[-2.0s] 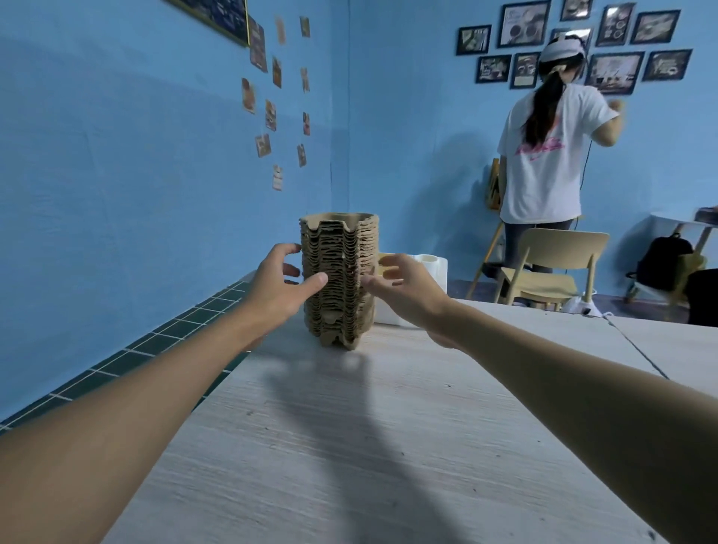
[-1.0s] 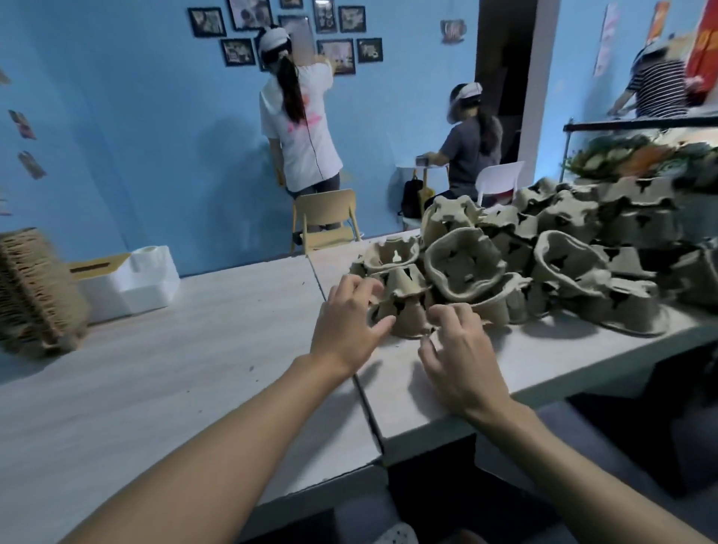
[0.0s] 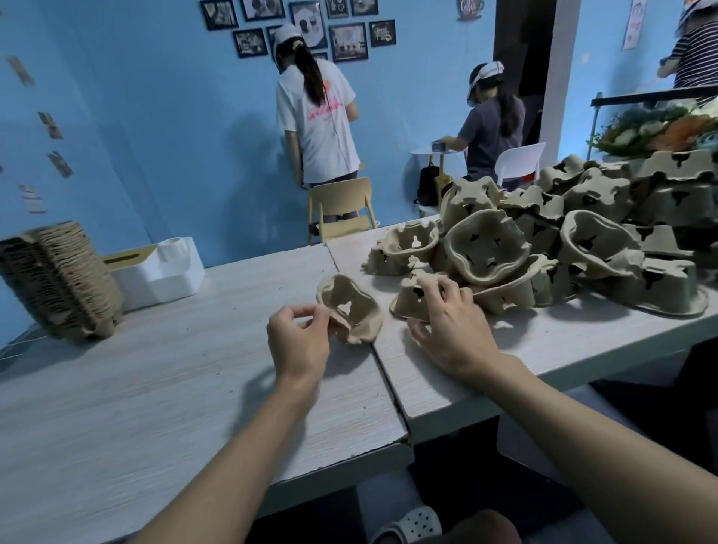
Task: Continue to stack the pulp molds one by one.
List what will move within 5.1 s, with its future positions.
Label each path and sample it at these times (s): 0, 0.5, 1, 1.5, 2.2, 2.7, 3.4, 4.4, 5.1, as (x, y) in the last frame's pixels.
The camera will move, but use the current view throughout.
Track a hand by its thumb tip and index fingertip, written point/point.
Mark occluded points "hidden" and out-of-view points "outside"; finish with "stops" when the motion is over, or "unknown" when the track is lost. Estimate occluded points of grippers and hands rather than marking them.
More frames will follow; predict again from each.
brown pulp mold: (349, 308) (320, 329) (328, 332) (326, 337) (327, 338) (328, 339) (327, 331) (386, 329) (395, 341)
brown pulp mold: (417, 301) (415, 307) (410, 313) (393, 321) (391, 322) (391, 316) (372, 292) (379, 283) (394, 326)
left hand: (320, 306)/(321, 309) (310, 340)/(291, 330) (320, 354)/(320, 349) (332, 362)/(319, 356) (345, 360)/(322, 366) (342, 358)/(317, 370) (339, 355)/(314, 369) (404, 347)/(374, 345) (405, 356)/(387, 345)
right hand: (410, 318)/(419, 276) (404, 310)/(425, 281) (406, 324)/(419, 281) (388, 347)/(395, 295) (396, 328)/(410, 314) (391, 310)/(407, 311) (412, 318)/(390, 271) (398, 302)/(403, 286) (503, 311)/(502, 297)

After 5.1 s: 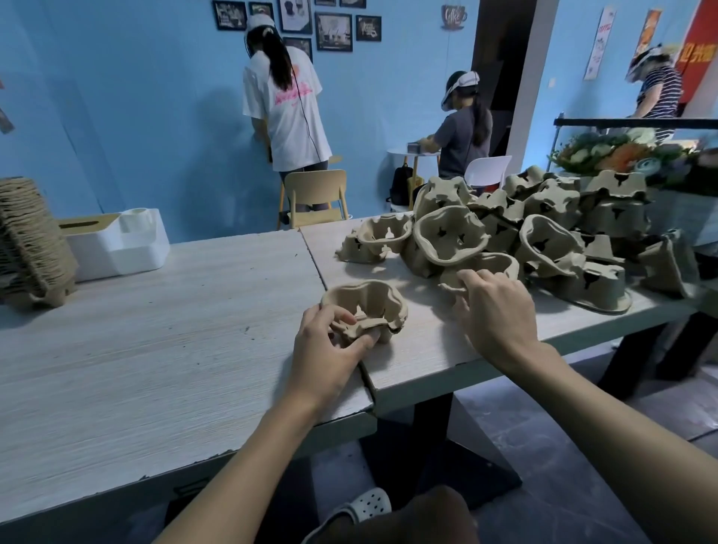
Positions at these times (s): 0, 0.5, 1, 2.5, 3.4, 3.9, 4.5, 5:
brown pulp mold: (365, 323) (359, 322) (338, 328) (349, 331) (286, 280) stops
brown pulp mold: (365, 308) (359, 307) (337, 314) hidden hidden hidden hidden hidden
brown pulp mold: (480, 275) (479, 278) (407, 286) (349, 315) (286, 269) hidden hidden hidden
brown pulp mold: (450, 236) (450, 236) hidden (386, 277) (287, 231) (280, 266) stops
left hand: (374, 334)/(359, 323) (377, 333)/(351, 309) (359, 337)/(330, 318) (359, 339)/(333, 311) (297, 288)/(271, 270) (299, 290)/(272, 253) (297, 288)/(282, 275) (296, 289)/(281, 276)
right hand: (465, 299)/(465, 287) (465, 300)/(469, 303) (420, 303)/(421, 301) (406, 268)/(412, 249) (314, 248)/(308, 243) (347, 249)/(345, 231) (345, 258)/(366, 257) (354, 255)/(366, 244)

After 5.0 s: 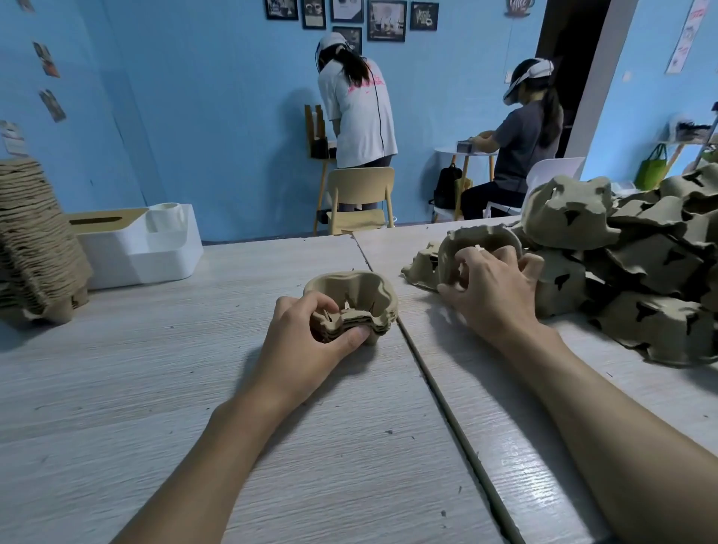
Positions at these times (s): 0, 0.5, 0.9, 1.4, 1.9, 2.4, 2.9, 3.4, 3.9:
brown pulp mold: (351, 321) (351, 320) (353, 320) (366, 328) (368, 326) stops
brown pulp mold: (351, 302) (351, 301) (353, 301) (366, 312) hidden hidden hidden hidden hidden
brown pulp mold: (479, 252) (481, 257) (462, 247) (381, 269) (368, 303) stops
brown pulp mold: (424, 268) (424, 268) (424, 268) (424, 268) (424, 268) (428, 272) (423, 260) (424, 263) (424, 235)
left hand: (366, 330)/(344, 308) (366, 330)/(344, 308) (367, 331)/(346, 314) (381, 335)/(342, 292) (375, 337)/(359, 297) (377, 337)/(362, 309) (376, 336)/(363, 310) (374, 337)/(360, 310) (375, 337)/(349, 304)
right hand: (439, 278)/(455, 264) (447, 271)/(461, 284) (450, 254)/(445, 249) (434, 262)/(421, 256) (443, 268)/(424, 259) (420, 253)/(433, 235) (428, 274)/(449, 217) (430, 248)/(454, 235) (439, 238)/(442, 237)

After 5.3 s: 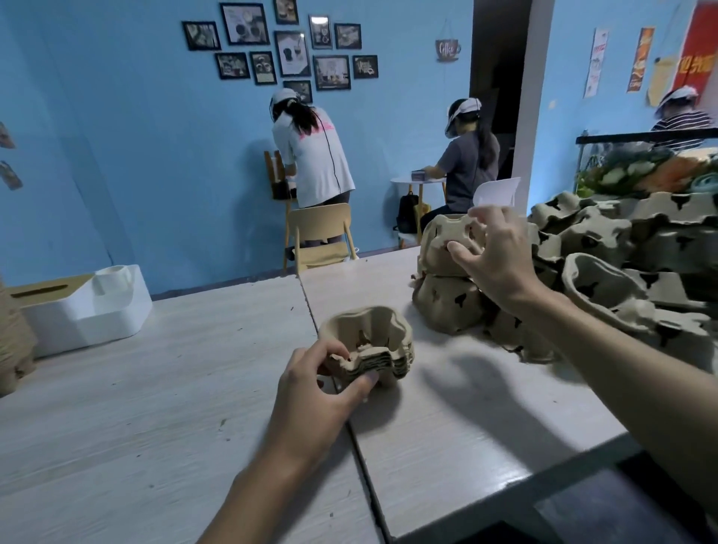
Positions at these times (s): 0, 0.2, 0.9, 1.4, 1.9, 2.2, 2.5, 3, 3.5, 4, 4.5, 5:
brown pulp mold: (451, 245) (452, 244) (419, 258) (433, 321) (434, 325) (395, 305) (374, 307) (364, 318) (365, 319) (364, 337) stops
brown pulp mold: hidden hidden hidden (441, 257) (441, 257) (441, 257) (441, 257) (441, 257) (441, 257) (441, 257) (430, 261) (433, 241)
left hand: (374, 376)/(356, 363) (379, 372)/(363, 356) (377, 373)/(360, 354) (363, 373)/(345, 352) (364, 374)/(347, 355) (366, 376)/(342, 343) (368, 374)/(310, 316) (368, 371)/(301, 305) (369, 372)/(309, 304) (366, 375)/(328, 313) (364, 374)/(345, 338) (365, 375)/(346, 339)
right hand: (451, 244)/(468, 216) (444, 241)/(474, 199) (425, 296)/(423, 227) (414, 345)/(429, 279) (431, 331)/(425, 322) (406, 311)/(400, 310) (394, 316)/(383, 316) (403, 317)/(385, 311) (409, 315)/(388, 311) (441, 330)/(393, 301) (433, 261)/(433, 223) (439, 259)/(443, 246)

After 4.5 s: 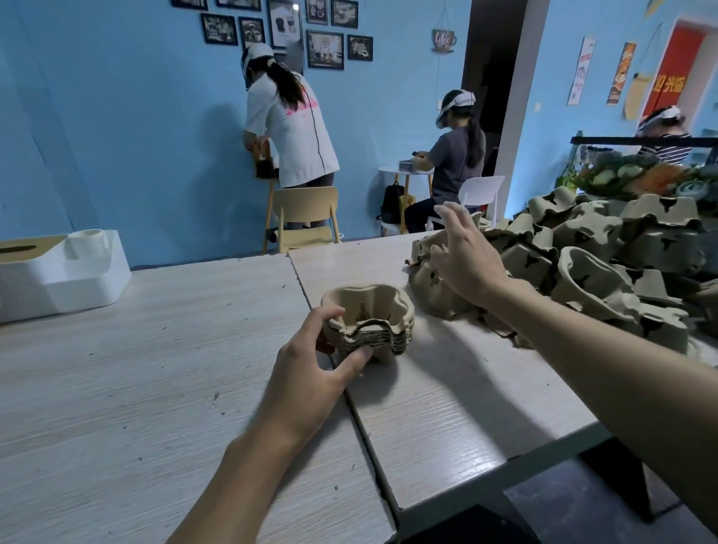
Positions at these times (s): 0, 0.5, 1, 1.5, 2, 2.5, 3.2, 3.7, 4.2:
brown pulp mold: (368, 342) (370, 343) (359, 341) (357, 341) (358, 342) (370, 348) (390, 358) (396, 356) (386, 353)
brown pulp mold: (435, 243) (440, 223) (453, 312) (453, 324) (459, 341) (463, 276) (393, 324) (403, 324) (394, 321)
brown pulp mold: (591, 284) (591, 284) (591, 284) (591, 284) (591, 284) (591, 284) (591, 284) (593, 280) (485, 306)
left hand: (367, 352)/(349, 315) (368, 352)/(351, 316) (358, 349)/(340, 313) (355, 349)/(338, 315) (357, 351)/(339, 314) (366, 355)/(350, 318) (381, 366)/(357, 301) (386, 371)/(369, 316) (376, 366)/(361, 318)
right hand: (436, 245)/(438, 207) (442, 243)/(445, 231) (462, 329)/(462, 315) (416, 327)/(445, 332) (439, 362)/(441, 343) (475, 296)/(473, 287) (466, 316)/(442, 301) (561, 289)/(570, 275) (464, 329)/(461, 326)

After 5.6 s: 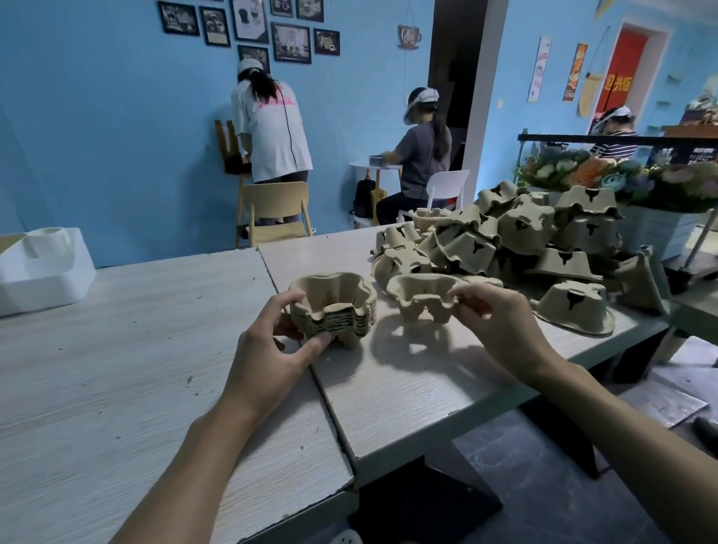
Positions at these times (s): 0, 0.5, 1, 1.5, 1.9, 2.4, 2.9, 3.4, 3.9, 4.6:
brown pulp mold: (333, 328) (341, 330) (342, 328) (339, 323) (320, 317) (320, 317) (317, 316) (311, 313) (330, 318) (342, 324)
brown pulp mold: (426, 296) (331, 276) (339, 293) (339, 289) (322, 285) (322, 285) (320, 283) (315, 282) (332, 286) hidden
brown pulp mold: (399, 265) (399, 265) (399, 265) (392, 273) (379, 272) (378, 274) (380, 274) (373, 286) (378, 258) (339, 285)
left hand: (327, 339)/(309, 298) (337, 340)/(284, 271) (334, 340)/(314, 297) (332, 336)/(309, 292) (319, 328)/(294, 288) (317, 327)/(293, 287) (315, 326)/(290, 288) (311, 321)/(288, 289) (323, 328)/(303, 292) (328, 331)/(298, 273)
right hand: (452, 311)/(446, 298) (370, 291)/(362, 281) (399, 278)/(403, 258) (389, 278)/(408, 257) (377, 292)/(387, 253) (385, 275)/(390, 268) (374, 283)/(397, 250) (383, 308)/(375, 263) (401, 262)/(401, 255) (379, 287)/(368, 273)

